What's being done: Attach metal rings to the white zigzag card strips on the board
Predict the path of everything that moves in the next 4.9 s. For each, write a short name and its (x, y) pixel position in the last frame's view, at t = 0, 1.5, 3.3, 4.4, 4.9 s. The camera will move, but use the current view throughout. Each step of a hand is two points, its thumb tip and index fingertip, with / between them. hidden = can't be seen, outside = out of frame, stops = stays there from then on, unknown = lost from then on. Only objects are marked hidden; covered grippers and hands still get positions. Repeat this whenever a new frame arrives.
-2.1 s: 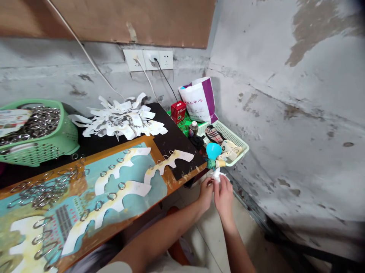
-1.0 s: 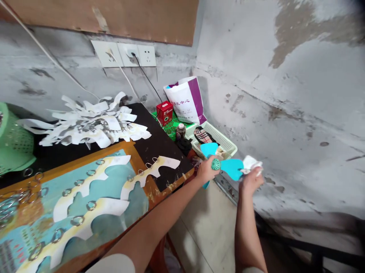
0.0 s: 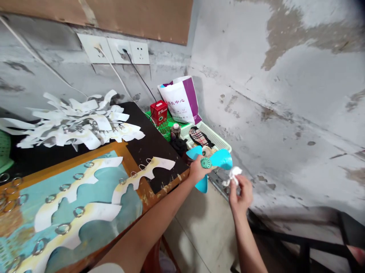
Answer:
crumpled white tissue: (233, 176) (220, 168) (204, 160) (202, 160) (221, 145)
loose blue three-blade fan propeller with green hub: (206, 163) (205, 168) (205, 173) stops
left hand: (212, 169)/(206, 161) (210, 176)/(207, 165) (203, 179)/(210, 171) (203, 179)/(209, 172) unknown
right hand: (231, 182)/(232, 176) (219, 168)/(221, 165) (205, 162)/(203, 159) (203, 160)/(203, 159) (216, 145)/(215, 146)

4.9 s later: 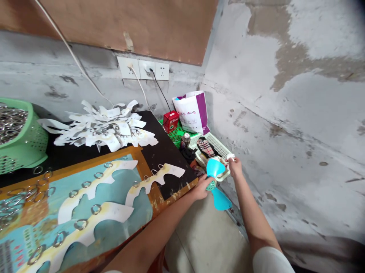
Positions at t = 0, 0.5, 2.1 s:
crumpled white tissue: (230, 157) (221, 176) (235, 181)
loose blue three-blade fan propeller with green hub: (212, 185) (212, 186) (216, 159)
right hand: (225, 157)/(223, 157) (215, 162)/(213, 166) (234, 183)/(237, 182)

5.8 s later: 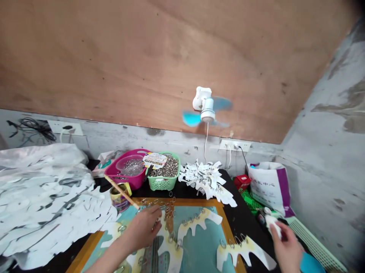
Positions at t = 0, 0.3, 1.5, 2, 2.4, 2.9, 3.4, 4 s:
crumpled white tissue: (273, 224) (236, 200) stops
white zigzag card strip with metal rings: (244, 249) (244, 249) hidden hidden hidden (207, 264) (212, 260) (215, 263)
left hand: (157, 221)/(161, 222) (162, 207)/(165, 203) unknown
right hand: (272, 226)/(276, 225) (239, 204)/(241, 200) unknown

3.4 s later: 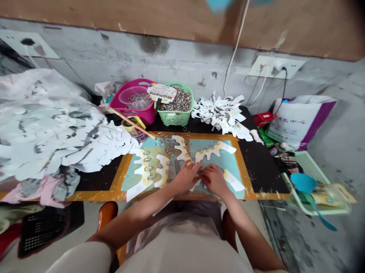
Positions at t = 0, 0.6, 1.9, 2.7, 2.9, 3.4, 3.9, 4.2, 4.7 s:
left hand: (197, 177)/(204, 170) (199, 179)/(199, 181) (198, 178)/(196, 181) (197, 179)/(199, 181) (196, 180)/(200, 180) (195, 184)/(200, 181) (197, 176)/(202, 178) (195, 177)/(197, 178) (194, 177)/(196, 178)
right hand: (201, 175)/(199, 177) (205, 178)/(201, 176) (204, 180)/(202, 181) (207, 183)/(201, 181) (209, 187)/(201, 181) (206, 185)/(203, 175) (206, 185)/(203, 177) (202, 184)/(198, 177) (202, 184)/(198, 175)

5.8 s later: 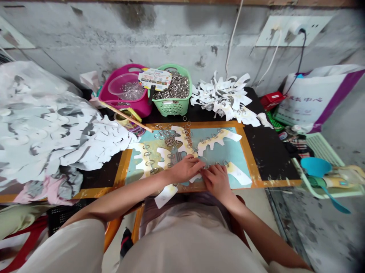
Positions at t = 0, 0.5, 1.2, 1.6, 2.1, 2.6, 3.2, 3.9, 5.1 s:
white zigzag card strip with metal rings: (228, 168) (227, 168) (228, 169) (228, 170) (214, 188) (209, 180) (206, 174) (207, 172) (210, 180)
left hand: (201, 170)/(204, 167) (198, 169)/(203, 169) (195, 180)/(201, 175) (197, 178)/(199, 174) (209, 180)/(197, 187) (208, 181)/(205, 188) (186, 169)/(203, 173) (206, 171)/(201, 167) (205, 177)/(210, 164)
right hand: (204, 174)/(201, 172) (204, 174)/(204, 169) (206, 177)/(204, 175) (205, 171)/(205, 171) (215, 183)/(217, 187) (213, 178)/(215, 182) (213, 169)/(215, 178) (213, 170)/(212, 168) (210, 173)/(209, 176)

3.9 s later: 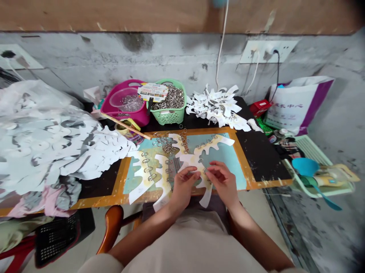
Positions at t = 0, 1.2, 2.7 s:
white zigzag card strip with metal rings: (202, 174) (207, 184) (217, 182)
left hand: (202, 173)/(197, 170) (202, 181)/(206, 168) (203, 183)/(208, 182)
right hand: (208, 173)/(208, 171) (206, 177)/(206, 180) (216, 187)/(209, 175)

